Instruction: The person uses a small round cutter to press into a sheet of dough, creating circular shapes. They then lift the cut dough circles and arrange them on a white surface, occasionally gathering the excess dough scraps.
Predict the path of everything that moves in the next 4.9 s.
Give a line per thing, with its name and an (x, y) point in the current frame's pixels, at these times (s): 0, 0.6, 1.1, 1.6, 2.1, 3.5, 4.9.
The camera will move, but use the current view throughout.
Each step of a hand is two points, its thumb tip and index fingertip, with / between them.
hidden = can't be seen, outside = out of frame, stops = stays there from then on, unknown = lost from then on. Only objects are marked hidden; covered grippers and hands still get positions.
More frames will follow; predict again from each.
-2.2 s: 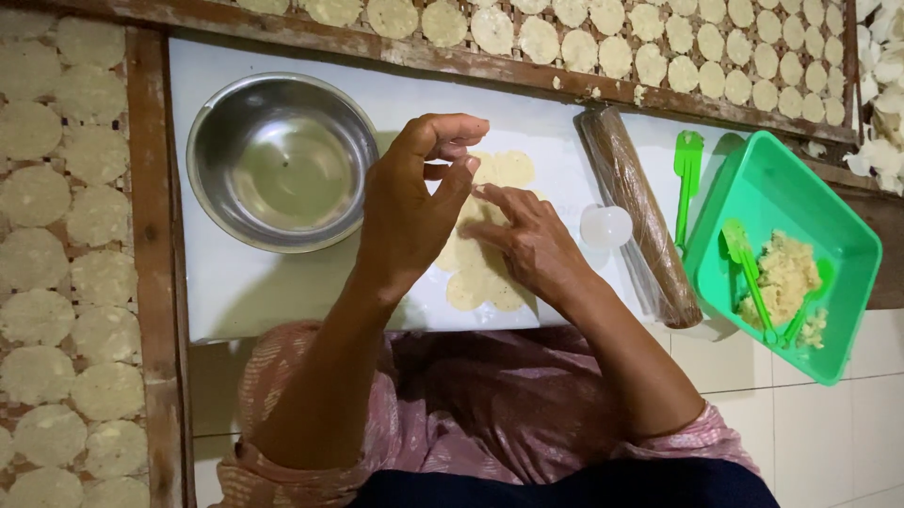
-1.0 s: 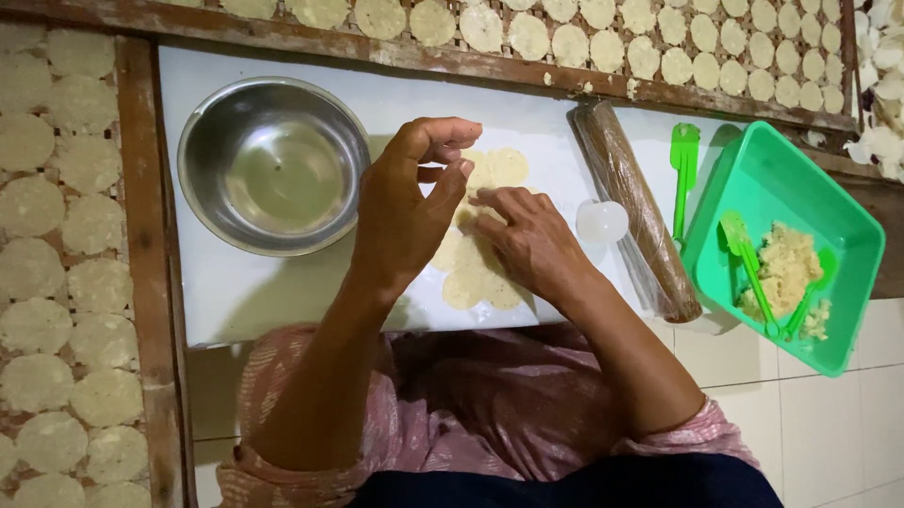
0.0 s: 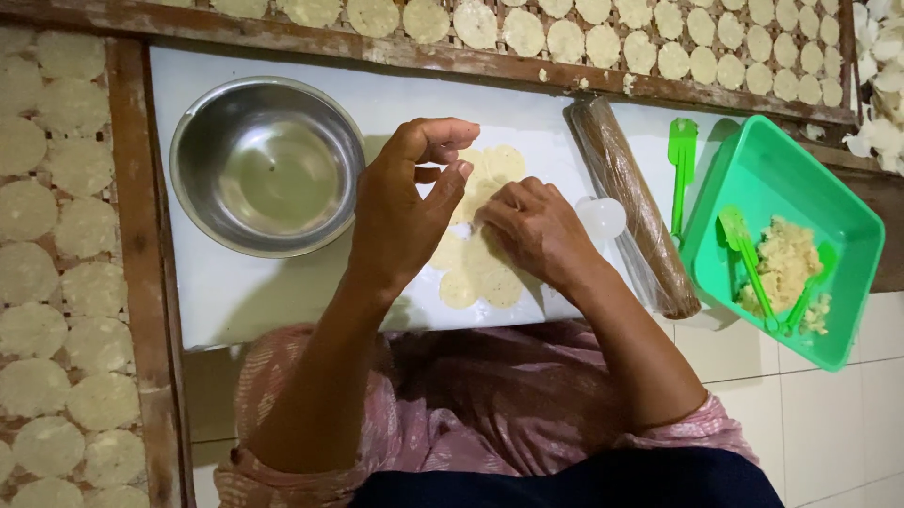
right hand: (493, 225)/(489, 224) (571, 229)/(554, 213) (467, 234)/(481, 214) (497, 232)/(498, 226) (586, 267)/(580, 262) (534, 276)/(528, 261) (518, 261)/(525, 251)

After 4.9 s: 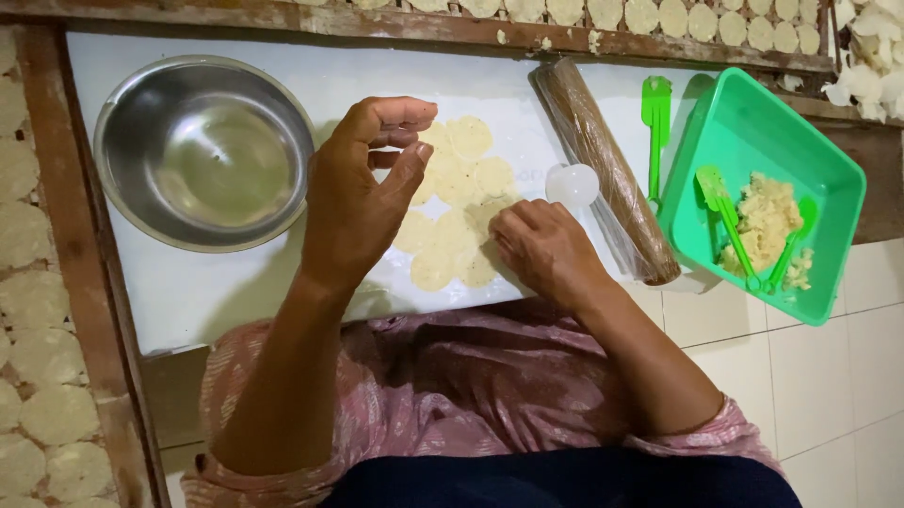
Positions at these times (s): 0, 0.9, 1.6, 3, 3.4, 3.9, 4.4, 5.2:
clump of dough scraps: hidden (530, 235) (552, 223) hidden (563, 221) stops
right hand: (492, 242)/(499, 231) (542, 240)/(540, 224) (569, 228)/(555, 210) (526, 209)/(522, 198) (553, 215)/(551, 196) (566, 224)/(572, 206) (584, 196)/(569, 183) (479, 217)/(460, 210)

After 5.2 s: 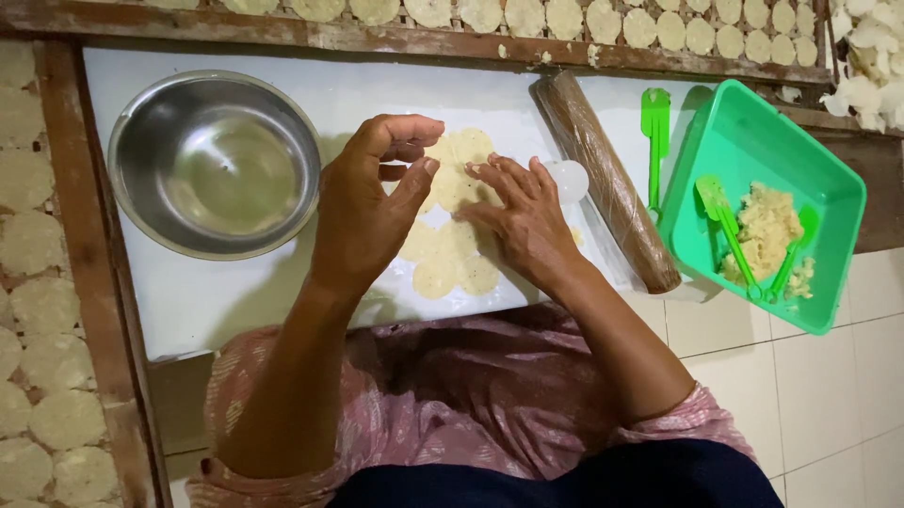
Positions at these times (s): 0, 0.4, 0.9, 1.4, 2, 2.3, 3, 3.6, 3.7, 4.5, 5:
right hand: (484, 224)/(465, 217) (490, 218)/(477, 212) (499, 212)/(494, 206) (483, 227)/(454, 213) (482, 225)/(477, 199) (473, 216)/(490, 209) (488, 223)/(472, 216) (508, 195)/(507, 191) (511, 188)/(513, 187) (579, 228)/(580, 212) (592, 215)/(586, 212)

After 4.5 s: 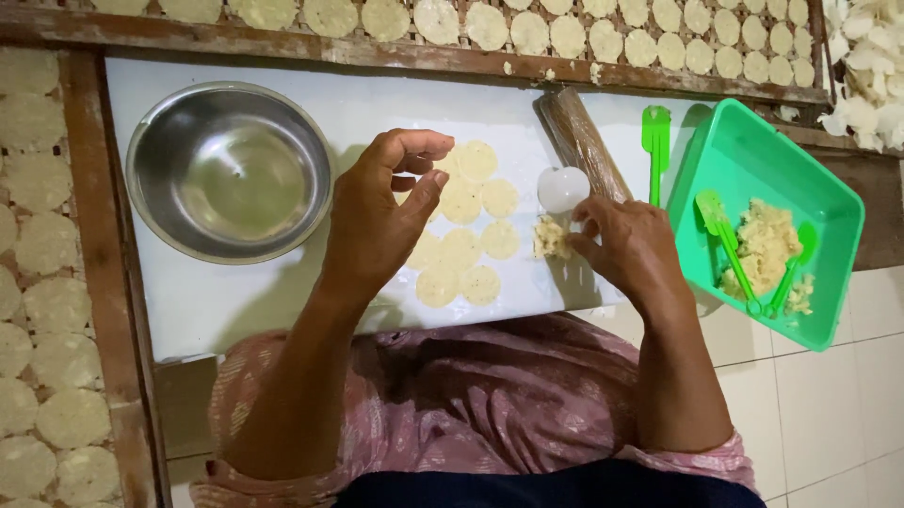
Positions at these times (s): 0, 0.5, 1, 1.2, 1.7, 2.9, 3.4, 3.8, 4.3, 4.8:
small dough trimming: hidden hidden hidden hidden hidden hidden hidden (457, 167) (529, 175) hidden
right hand: (577, 239)/(579, 224) (590, 226)/(584, 223) (564, 201)/(535, 188) (524, 200)/(501, 182) (508, 190)/(494, 190) (492, 198)/(474, 190) (470, 184)/(470, 178) (470, 177)/(468, 161) (544, 180)/(539, 172) (481, 177)/(480, 172)

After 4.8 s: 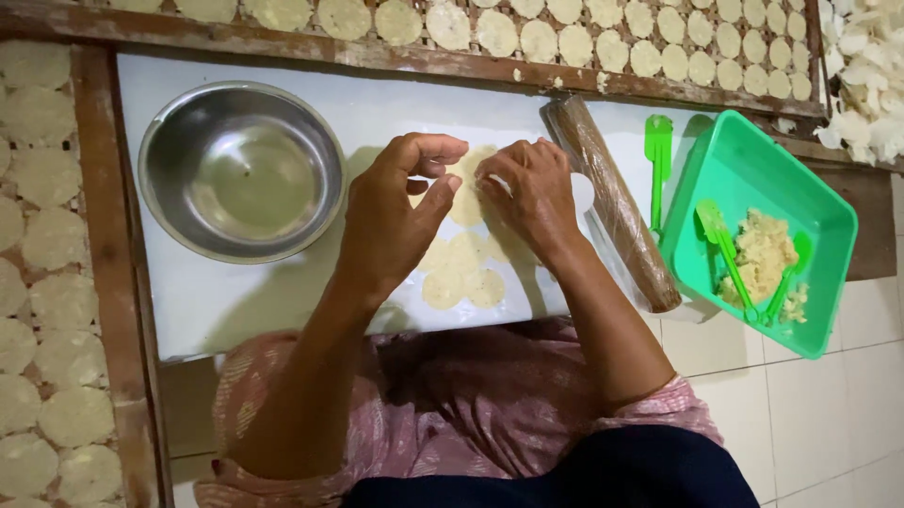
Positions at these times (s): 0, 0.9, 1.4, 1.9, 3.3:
right hand: (484, 182)/(483, 177) (480, 174)/(475, 161) (482, 176)/(479, 175) (516, 172)/(508, 177) (592, 235)/(583, 233)

